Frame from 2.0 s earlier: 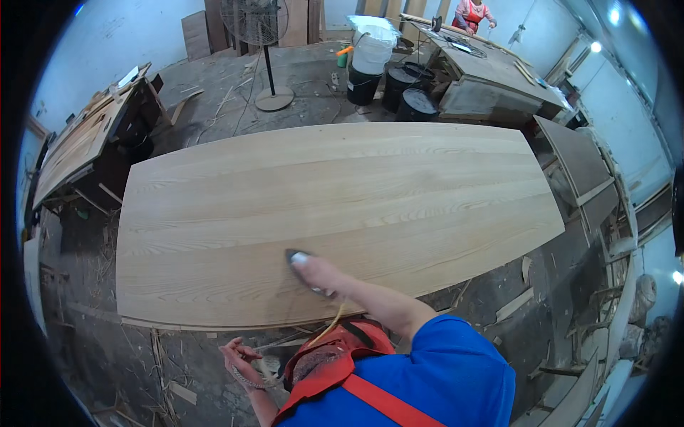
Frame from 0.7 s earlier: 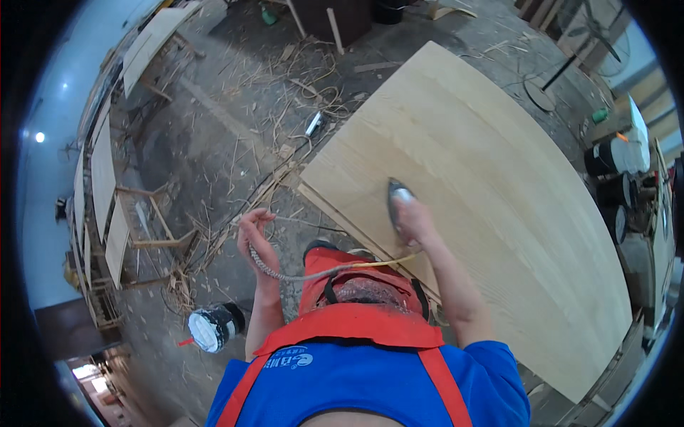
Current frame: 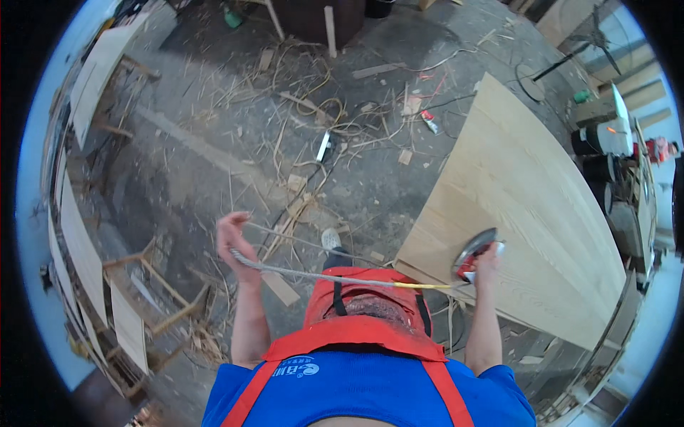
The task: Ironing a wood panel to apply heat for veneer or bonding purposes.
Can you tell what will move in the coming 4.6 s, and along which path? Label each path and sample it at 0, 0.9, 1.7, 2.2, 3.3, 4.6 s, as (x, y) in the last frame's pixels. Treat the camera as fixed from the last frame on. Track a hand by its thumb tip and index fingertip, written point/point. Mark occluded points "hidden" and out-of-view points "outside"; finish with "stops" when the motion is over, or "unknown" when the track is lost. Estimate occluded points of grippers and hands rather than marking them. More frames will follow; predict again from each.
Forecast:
red and white electric iron: (476, 254) (460, 169) (497, 118) (486, 125) (518, 137) (575, 199)
left hand: (225, 223)/(242, 217) (341, 51)/(357, 71) outside outside (576, 39)/(578, 42) (632, 128)/(627, 132)
right hand: (496, 243)/(481, 253) (472, 155)/(463, 171) (507, 109)/(505, 120) (510, 127)/(497, 132) (532, 151)/(516, 141) (585, 211)/(573, 208)

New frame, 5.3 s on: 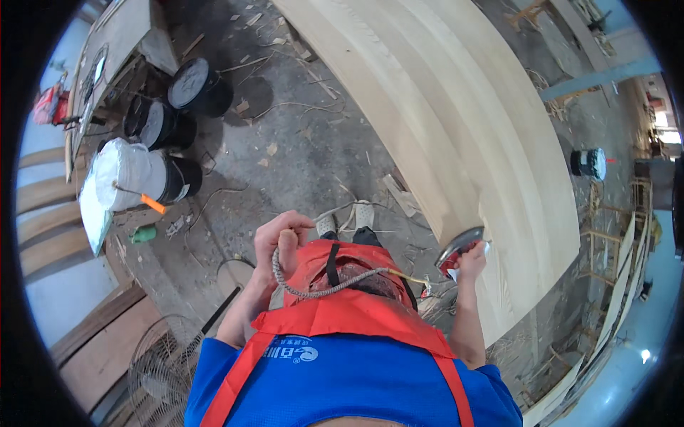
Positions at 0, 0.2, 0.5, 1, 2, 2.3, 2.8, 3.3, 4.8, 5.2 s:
red and white electric iron: (461, 253) (436, 196) (392, 122) (342, 44) (369, 62) (348, 40) outside outside outside outside
large pale wood veneer sheet: (470, 133) (470, 133) (470, 133) (470, 133) (470, 133) (470, 133) (470, 133) (470, 133) (470, 133) (350, 3)
left hand: (290, 232)/(310, 225) (331, 216)/(343, 214) (321, 176)/(334, 181) (215, 77)/(235, 87) (238, 0)/(250, 6) outside outside outside outside outside
right hand: (481, 240)/(467, 250) (444, 182)/(439, 197) (393, 99)/(398, 117) (343, 21)/(349, 41) (376, 45)/(374, 63) (355, 24)/(355, 44) outside outside outside outside

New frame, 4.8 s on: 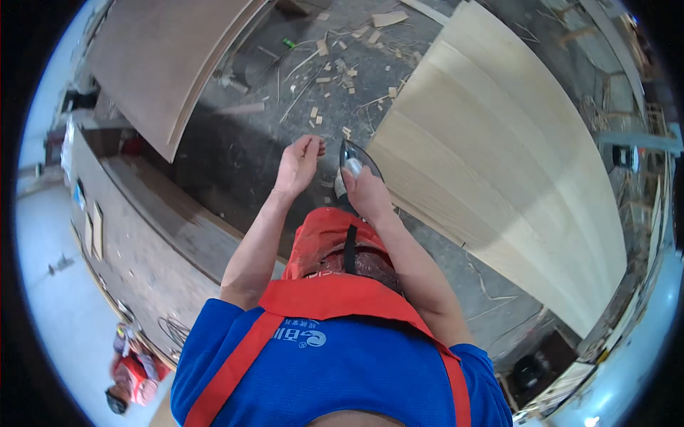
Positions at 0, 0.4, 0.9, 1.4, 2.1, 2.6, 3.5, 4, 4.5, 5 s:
red and white electric iron: (356, 173) (473, 238) (489, 265) (429, 243) (491, 274) (410, 195) (388, 216) (436, 253) (455, 243) (503, 277)
large pale wood veneer sheet: (508, 171) (522, 182) (525, 195) (501, 194) (498, 181) stops
left hand: (321, 141)/(327, 143) (362, 146)/(358, 148) (372, 140)/(363, 146) (359, 169)/(350, 172) (377, 146)/(379, 139) (449, 129)/(469, 122) (453, 131)/(473, 123) (436, 148)/(456, 130) stops
right hand: (349, 172)/(365, 177) (488, 233)/(475, 242) (510, 263)/(489, 269) (443, 238)/(428, 246) (511, 271)/(494, 273) (410, 188)/(402, 203) (403, 228)/(392, 230) (447, 262)/(439, 260) (456, 242)/(448, 248) (519, 274)/(503, 278)

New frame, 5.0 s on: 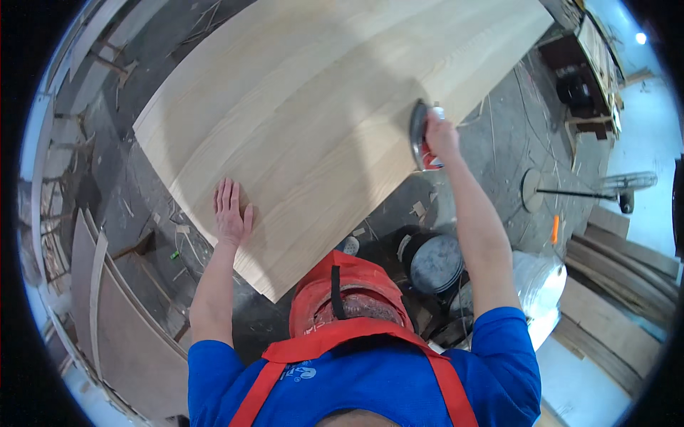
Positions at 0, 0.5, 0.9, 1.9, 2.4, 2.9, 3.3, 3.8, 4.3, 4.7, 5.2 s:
red and white electric iron: (426, 136) (355, 172) (462, 82) (277, 197) (421, 60) (361, 126) (244, 247) (286, 158) (443, 22) (416, 47) (249, 155)
left hand: (248, 204)/(235, 180) (281, 194)/(260, 179) (317, 192)/(289, 184) (375, 198)/(373, 188) (463, 176)/(462, 188) (429, 193)/(425, 201) (396, 220)/(407, 225) (427, 184)/(435, 192) (481, 140)/(481, 150) (453, 156)/(457, 157) (429, 173)/(438, 176)
right hand: (428, 114)/(430, 133) (355, 171)/(368, 173) (461, 60)/(464, 81) (264, 212)/(282, 203) (413, 43)/(422, 57) (350, 121)/(362, 121) (225, 258)/(239, 242) (269, 165)/(283, 160) (429, 6)/(434, 22) (409, 26)/(416, 43) (228, 159)/(247, 155)

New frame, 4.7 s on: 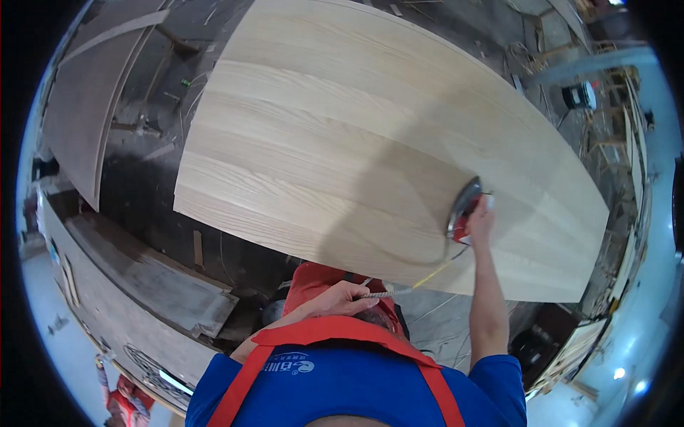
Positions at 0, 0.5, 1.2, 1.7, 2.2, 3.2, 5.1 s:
red and white electric iron: (467, 211) (277, 121) (477, 179) (523, 231) (391, 177) (528, 268) (501, 279)
left hand: (371, 303)/(373, 306) (341, 292)/(344, 300) (433, 318)/(424, 321) (423, 319)/(415, 323) (406, 319)/(405, 319) (446, 331)/(437, 333) (462, 348)/(459, 344)
right hand: (484, 195)/(472, 209) (264, 105)/(279, 118) (487, 163)/(476, 174) (539, 219)/(524, 230) (380, 177)/(381, 187) (545, 260)/(529, 271) (514, 273)/(506, 283)

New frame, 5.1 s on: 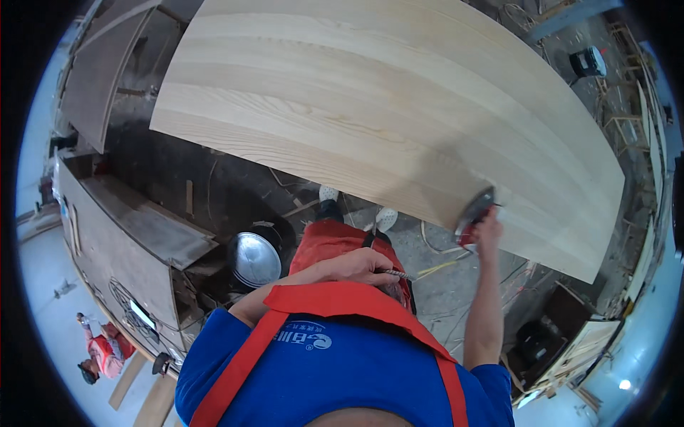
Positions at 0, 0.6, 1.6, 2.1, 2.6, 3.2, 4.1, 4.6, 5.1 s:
red and white electric iron: (477, 218) (305, 174) (516, 249) (364, 163) (488, 211) (544, 234) (411, 146) (553, 210) (506, 166)
left hand: (394, 280)/(395, 278) (353, 267)/(359, 264) (427, 286)/(422, 287) (408, 278)/(409, 276) (469, 292)/(464, 291) (473, 284)/(461, 285) (472, 261)/(469, 261) (505, 276)/(493, 277) (481, 250)/(469, 256)
right hand: (493, 210)/(484, 225) (283, 177)/(302, 180) (538, 241)/(524, 251) (346, 164)/(356, 175) (490, 204)/(481, 215) (560, 223)/(550, 234) (397, 144)/(403, 156) (566, 201)/(555, 211) (514, 154)/(509, 165)

